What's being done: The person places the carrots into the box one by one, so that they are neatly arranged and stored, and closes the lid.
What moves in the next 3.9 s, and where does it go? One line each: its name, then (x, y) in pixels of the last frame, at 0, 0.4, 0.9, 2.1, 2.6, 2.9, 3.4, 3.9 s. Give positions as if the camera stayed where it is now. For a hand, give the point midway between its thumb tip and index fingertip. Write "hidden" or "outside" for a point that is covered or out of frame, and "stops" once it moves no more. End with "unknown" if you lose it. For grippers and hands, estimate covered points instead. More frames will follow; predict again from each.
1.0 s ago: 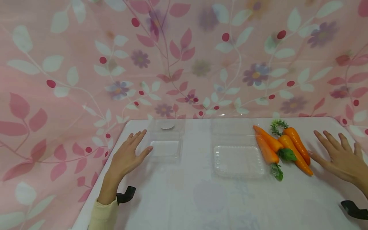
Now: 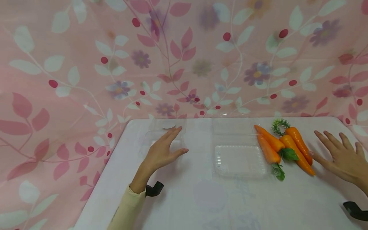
left hand: (183, 139) (194, 140) (204, 143) unknown
right hand: (314, 143) (313, 143) (312, 143) (311, 145) (309, 143) (308, 140) (305, 139) (303, 142)

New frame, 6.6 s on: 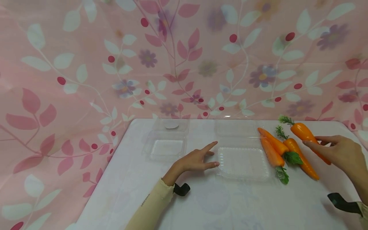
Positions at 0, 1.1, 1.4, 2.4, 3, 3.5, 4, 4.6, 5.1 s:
orange carrot with feathery top: (309, 139) (277, 142) (270, 143) (251, 150) (247, 157) (243, 160) (242, 164) (242, 167) (243, 167)
right hand: (315, 144) (281, 146) (274, 148) (253, 155) (247, 159) (243, 164) (241, 167) (241, 169) (242, 165)

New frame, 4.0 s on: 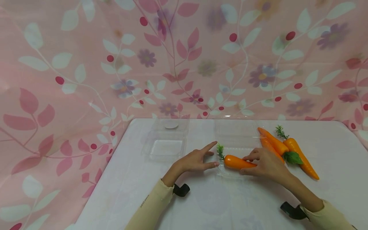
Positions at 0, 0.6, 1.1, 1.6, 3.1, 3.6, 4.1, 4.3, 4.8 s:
right hand: (241, 167) (241, 169) (242, 165) (250, 155) (283, 149) (291, 149) (295, 151) stops

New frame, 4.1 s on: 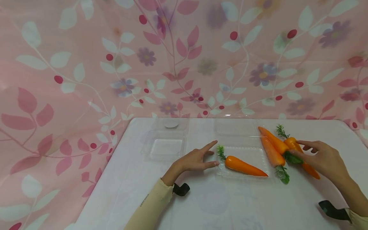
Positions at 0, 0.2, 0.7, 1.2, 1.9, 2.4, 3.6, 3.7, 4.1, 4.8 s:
orange carrot with feathery top: (301, 156) (301, 156) (301, 156) (302, 156) (302, 156) (304, 155) (295, 148) (294, 147) (285, 145) (270, 143)
right hand: (296, 150) (297, 150) (298, 150) (299, 152) (301, 155) (303, 154) (291, 147) (290, 146) (281, 144) (266, 143)

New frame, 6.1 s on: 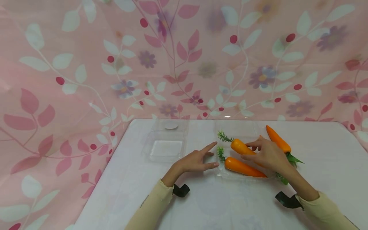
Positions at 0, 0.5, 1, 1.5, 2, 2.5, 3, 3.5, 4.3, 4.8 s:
orange carrot with feathery top: (248, 152) (247, 156) (248, 158) stops
right hand: (243, 153) (241, 156) (242, 158) (242, 157) (249, 146) (256, 138) (259, 129) (261, 127) stops

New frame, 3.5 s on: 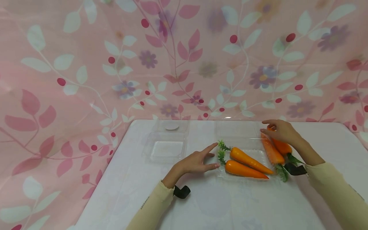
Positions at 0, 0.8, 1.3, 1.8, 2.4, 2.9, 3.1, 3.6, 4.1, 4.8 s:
right hand: (262, 127) (263, 128) (263, 127) (266, 123) (271, 122) (276, 133) (279, 138) (285, 146) (283, 152) (282, 160)

